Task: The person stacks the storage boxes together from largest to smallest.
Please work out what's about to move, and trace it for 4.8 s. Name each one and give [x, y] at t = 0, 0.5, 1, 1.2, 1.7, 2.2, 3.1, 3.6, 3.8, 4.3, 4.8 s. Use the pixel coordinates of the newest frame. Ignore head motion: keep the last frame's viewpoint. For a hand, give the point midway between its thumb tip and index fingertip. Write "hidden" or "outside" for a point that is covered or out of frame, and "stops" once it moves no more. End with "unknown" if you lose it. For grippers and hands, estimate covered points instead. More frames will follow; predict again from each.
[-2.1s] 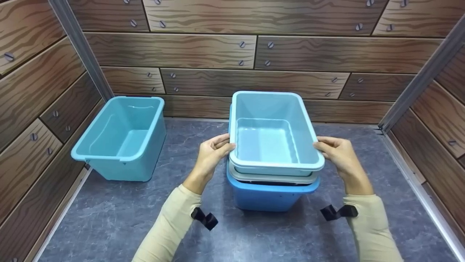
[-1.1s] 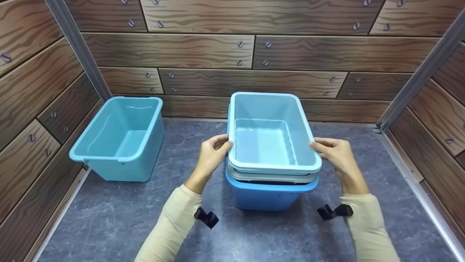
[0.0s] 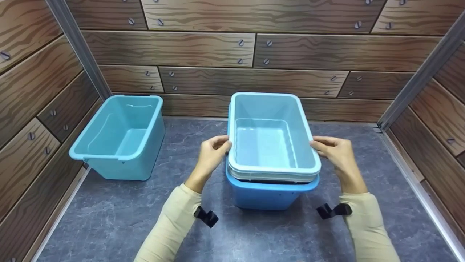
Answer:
left hand: [237, 143] [237, 143] [237, 143] [236, 144] [232, 145] [226, 148] [205, 153] [190, 155] [184, 156] [170, 161] [157, 163]
right hand: [315, 142] [316, 143] [317, 145] [321, 144] [324, 143] [323, 142] [300, 146] [286, 150] [282, 151] [270, 154] [256, 157]

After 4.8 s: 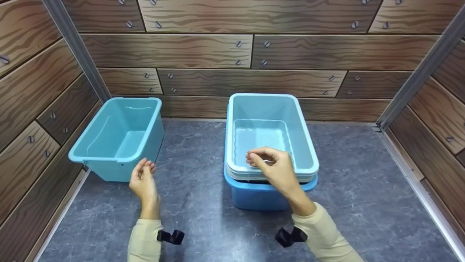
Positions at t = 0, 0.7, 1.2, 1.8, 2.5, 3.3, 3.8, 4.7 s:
teal deep storage box: [120, 137] [120, 137] [120, 137] [120, 137] [120, 137] [122, 136] [124, 137] [137, 138]
left hand: [156, 165] [144, 170] [137, 172] [125, 171] [127, 166] [132, 163] [133, 164] [144, 168]
right hand: [254, 158] [230, 175] [212, 192] [208, 199] stops

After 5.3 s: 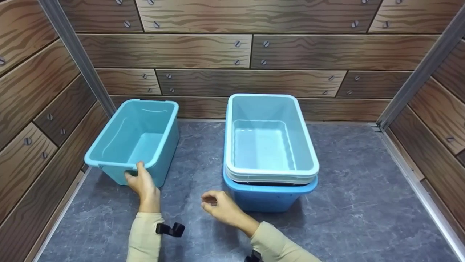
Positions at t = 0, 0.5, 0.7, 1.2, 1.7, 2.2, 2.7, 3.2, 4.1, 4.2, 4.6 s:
teal deep storage box: [136, 140] [141, 142] [144, 142] [151, 143] [151, 143] [152, 143] [159, 144] [165, 145] stops
left hand: [141, 170] [148, 170] [152, 171] [159, 173] [154, 174] [156, 173] [163, 174] [169, 175] [163, 175] stops

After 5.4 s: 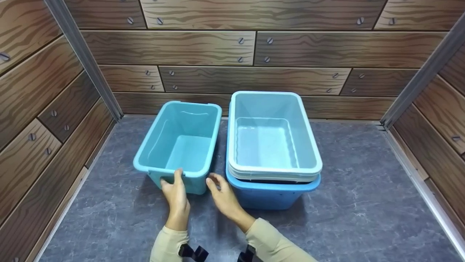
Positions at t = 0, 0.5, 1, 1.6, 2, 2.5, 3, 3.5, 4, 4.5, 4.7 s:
left hand: [177, 175] [183, 176] [178, 179] [156, 174] [151, 166] [154, 159] stops
right hand: [217, 179] [222, 173] [223, 172] [223, 170] [223, 169] [224, 165] [226, 164] stops

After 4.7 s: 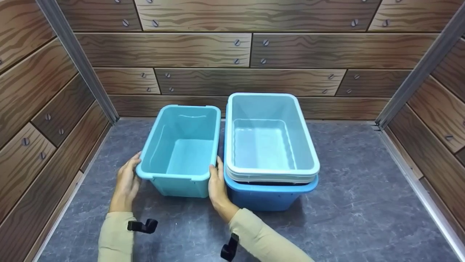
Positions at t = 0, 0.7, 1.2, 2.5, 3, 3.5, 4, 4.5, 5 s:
teal deep storage box: [181, 148] [180, 149] [178, 147] [173, 143] [171, 141] [171, 140] [171, 138] stops
left hand: [151, 159] [151, 161] [147, 160] [139, 156] [137, 154] [135, 153] [135, 150] [134, 147] [132, 147]

